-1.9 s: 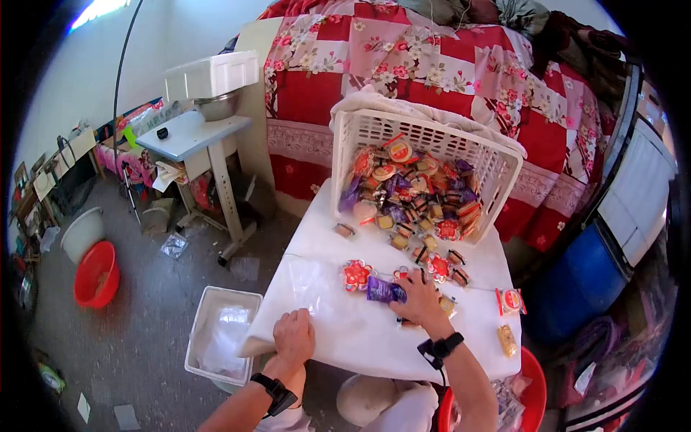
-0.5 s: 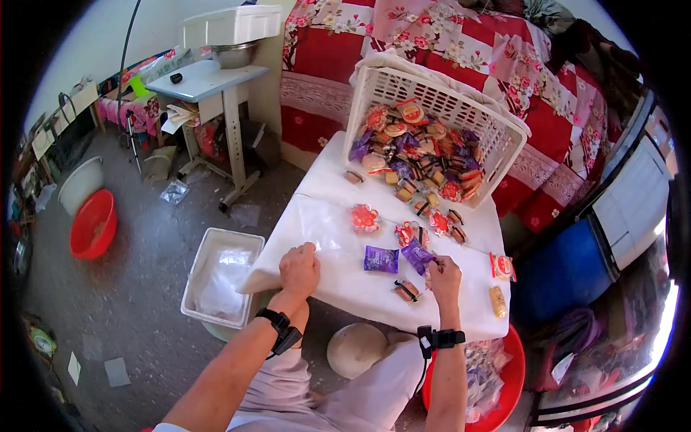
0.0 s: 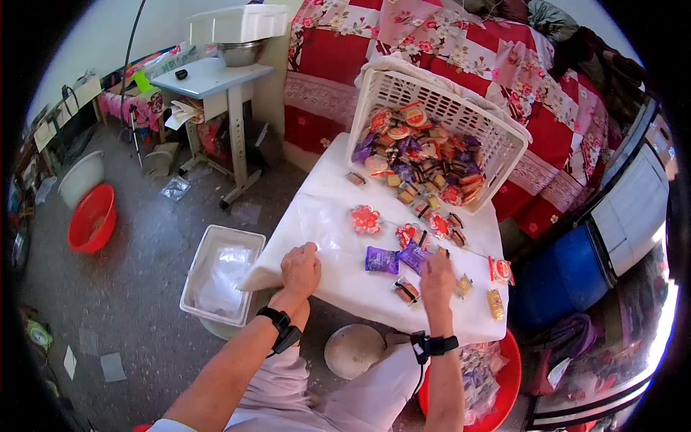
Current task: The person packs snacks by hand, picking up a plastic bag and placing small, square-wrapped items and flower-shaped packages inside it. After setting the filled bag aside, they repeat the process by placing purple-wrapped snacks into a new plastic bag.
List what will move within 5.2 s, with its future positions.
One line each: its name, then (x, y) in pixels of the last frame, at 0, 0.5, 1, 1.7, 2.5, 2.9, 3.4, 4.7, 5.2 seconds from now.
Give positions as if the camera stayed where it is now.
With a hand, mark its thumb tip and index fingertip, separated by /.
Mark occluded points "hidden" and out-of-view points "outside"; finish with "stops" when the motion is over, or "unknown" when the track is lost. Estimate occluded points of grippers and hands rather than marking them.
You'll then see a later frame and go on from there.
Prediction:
clear plastic bag: (322, 227) (322, 227) (331, 244) (330, 248) (333, 246) (331, 239) (335, 241) (326, 245) (327, 242)
small square wrapped cake: (407, 292) (409, 289) (411, 287) (342, 273) (331, 247) (335, 235) (339, 222) stops
small square wrapped cake: (463, 286) (463, 286) (463, 286) (463, 286) (463, 286) (463, 286) (463, 286) (343, 285) (330, 257)
left hand: (313, 255)/(314, 248) (312, 256)/(313, 248) (312, 266)/(315, 257) (316, 270)/(317, 262) (317, 270)/(318, 256) (318, 272)/(318, 255) (317, 273)/(318, 251) (318, 274)/(314, 255) (317, 275)/(315, 256)
right hand: (424, 265)/(428, 253) (381, 250)/(387, 235) (408, 293)/(416, 282) (346, 268)/(341, 274) (329, 283)/(329, 273) (322, 257)/(328, 232) (327, 271)/(328, 256) (351, 293)/(349, 282) (331, 282)/(330, 275)

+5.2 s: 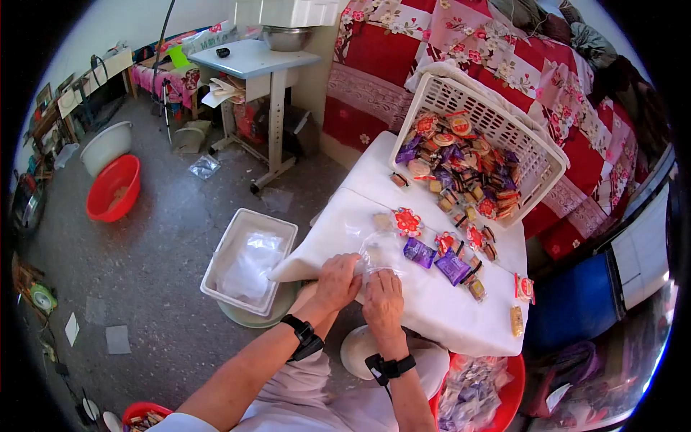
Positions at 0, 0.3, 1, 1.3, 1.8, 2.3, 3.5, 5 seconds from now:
small square wrapped cake: (374, 257) (368, 246) (356, 223) stops
small square wrapped cake: (475, 287) (475, 287) (475, 287) (475, 287) (430, 304) (381, 277) (385, 241) (385, 241)
small square wrapped cake: hidden hidden hidden hidden (467, 280) (467, 280) (467, 280) (369, 270)
right hand: (372, 282)/(372, 276) (362, 283)/(364, 276) (364, 272)/(365, 260) (467, 292)/(472, 283) (425, 305)/(438, 304) (374, 277)/(387, 270) (430, 295)/(432, 287) (377, 268)/(376, 267)

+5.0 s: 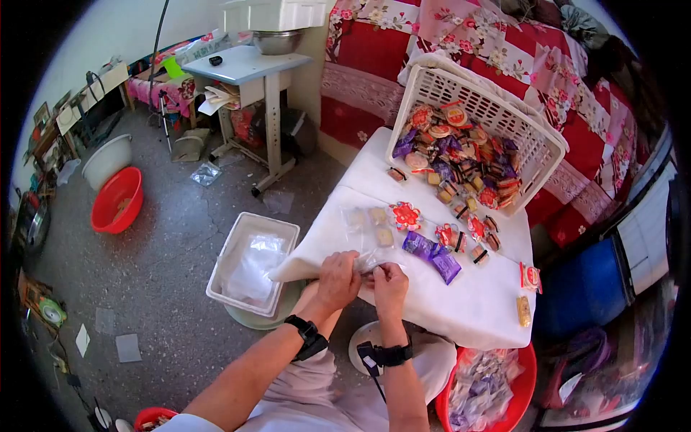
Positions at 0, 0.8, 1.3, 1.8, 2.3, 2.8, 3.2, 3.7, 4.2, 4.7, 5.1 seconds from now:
clear plastic bag: (369, 235) (373, 235) (370, 266) (405, 350) (531, 381) hidden hidden hidden hidden hidden hidden
clear plastic bag: hidden hidden hidden hidden hidden hidden hidden hidden hidden (248, 257) (229, 238)
small square wrapped cake: (378, 215) (379, 215) (370, 239) hidden hidden hidden hidden hidden hidden hidden hidden
small square wrapped cake: (355, 218) (356, 217) (351, 245) hidden hidden hidden hidden hidden hidden hidden hidden
small square wrapped cake: (383, 235) (384, 234) (380, 261) hidden hidden hidden hidden hidden hidden hidden hidden
small square wrapped cake: (368, 266) (366, 241) (363, 270) hidden hidden hidden hidden hidden hidden hidden hidden
left hand: (355, 267)/(356, 251) (362, 275)/(362, 255) (361, 310)/(364, 306) (370, 378)/(384, 365) (339, 344)/(349, 328) (275, 302)/(275, 291) (244, 292)/(245, 290) (247, 282)/(250, 278) (250, 290)/(248, 285) (231, 258)/(227, 256) (220, 223)/(221, 223)
right hand: (376, 264)/(376, 263) (378, 275)/(378, 270) (403, 309)/(385, 306) (437, 361)/(426, 340) (532, 395)/(534, 386) (474, 387)/(466, 387) (468, 295)/(467, 302) (466, 285)/(467, 294) stops

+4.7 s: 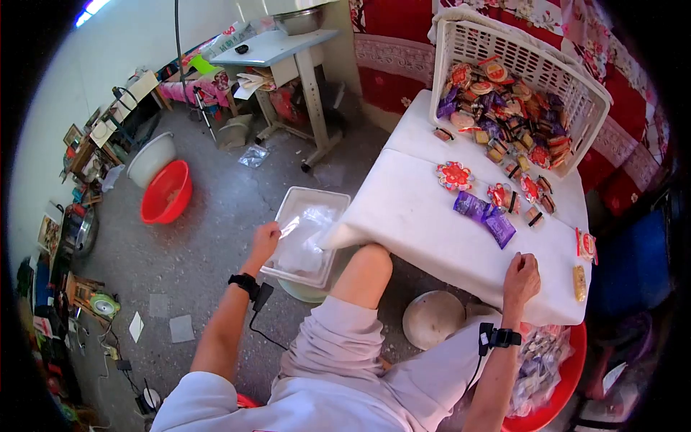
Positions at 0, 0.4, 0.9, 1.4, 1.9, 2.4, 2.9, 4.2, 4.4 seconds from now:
clear plastic bag: (297, 229) (273, 209) (417, 210) (411, 206) (412, 205) (418, 215) (424, 220) stops
left hand: (279, 230)/(276, 229) (263, 195)/(264, 195) (383, 161)/(389, 160) (407, 175)/(403, 165) (419, 227)/(415, 224) (425, 233)/(423, 235) (435, 254)/(430, 243) (395, 230)/(397, 218) (400, 227)/(400, 214)
right hand: (519, 252)/(522, 260) (518, 253)/(520, 259) (519, 255)/(521, 260) (519, 255)/(521, 260) (518, 254)/(522, 258) (447, 245)/(438, 250) (447, 236)/(443, 246) (450, 237)/(460, 237) (502, 226)/(516, 219)

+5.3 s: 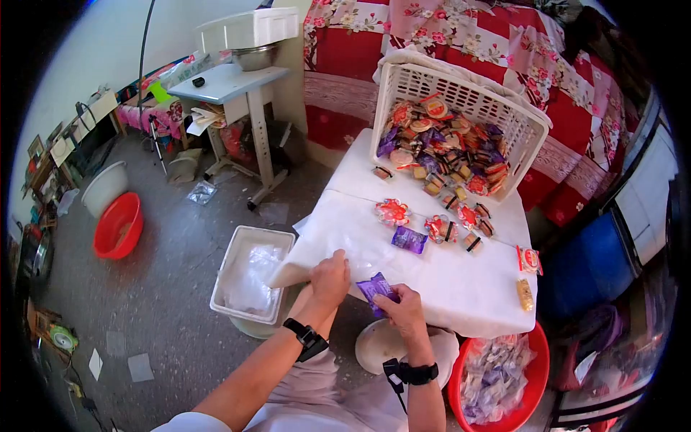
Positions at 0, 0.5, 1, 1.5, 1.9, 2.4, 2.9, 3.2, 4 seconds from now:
clear plastic bag: (358, 257) (356, 247) (358, 244) (358, 231) (362, 243) (363, 243) (361, 240) stops
purple snack packet: (377, 292) (360, 250) (349, 234) (354, 217) (347, 220) stops
purple snack packet: (409, 240) (409, 240) (409, 240) (409, 240) (409, 240) (416, 245) (372, 264) (362, 252) (359, 232)
right hand: (377, 293)/(382, 293) (366, 262)/(370, 256) (354, 265)/(350, 250) (349, 243)/(352, 221) (412, 245)/(412, 238) (410, 249)/(427, 239) (364, 272)/(380, 264) (357, 278)/(364, 264) (352, 270)/(353, 267)

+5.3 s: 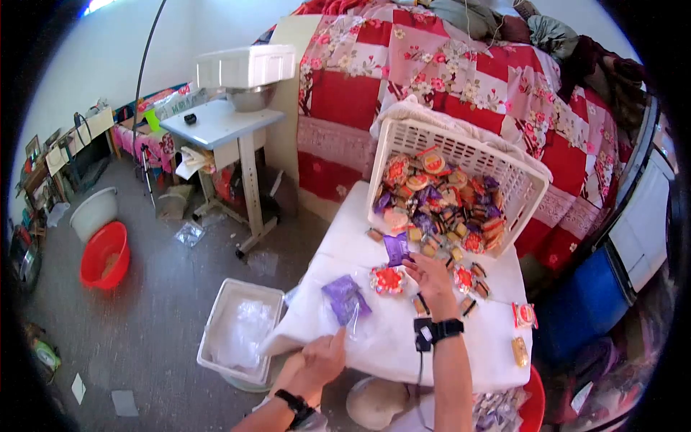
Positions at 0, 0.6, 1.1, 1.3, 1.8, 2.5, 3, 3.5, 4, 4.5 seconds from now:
clear plastic bag: (348, 306) (350, 311) (348, 312) (349, 311) (349, 310) (345, 307) (344, 311) (355, 331) (367, 335) (394, 362)
purple snack packet: (339, 289) (339, 289) (339, 289) (339, 289) (339, 289) (339, 289) (332, 294) (341, 312) (363, 316) (396, 345)
purple snack packet: (350, 306) (350, 306) (350, 306) (350, 306) (350, 306) (350, 306) (333, 319) (344, 337) hidden hidden
purple snack packet: (396, 248) (366, 355) (353, 339) (356, 348) (359, 328) (347, 301) (347, 304) (355, 322) (372, 335) (386, 363)
left hand: (338, 345)/(339, 329) (342, 337)/(339, 323) (339, 342)/(340, 320) (338, 342)/(338, 321) (339, 342)/(338, 322) (338, 344)/(335, 319) (347, 354)/(343, 336) (356, 369)/(356, 356) (356, 353)/(361, 331) (342, 317)/(333, 299)
right hand: (419, 255)/(412, 251) (390, 368)/(382, 361) (376, 356)/(371, 346) (379, 359)/(372, 351) (377, 345)/(373, 335) (338, 335)/(334, 336) (384, 323)/(391, 324) (385, 342)/(377, 344) (390, 341)/(379, 345) (416, 357)/(400, 361)

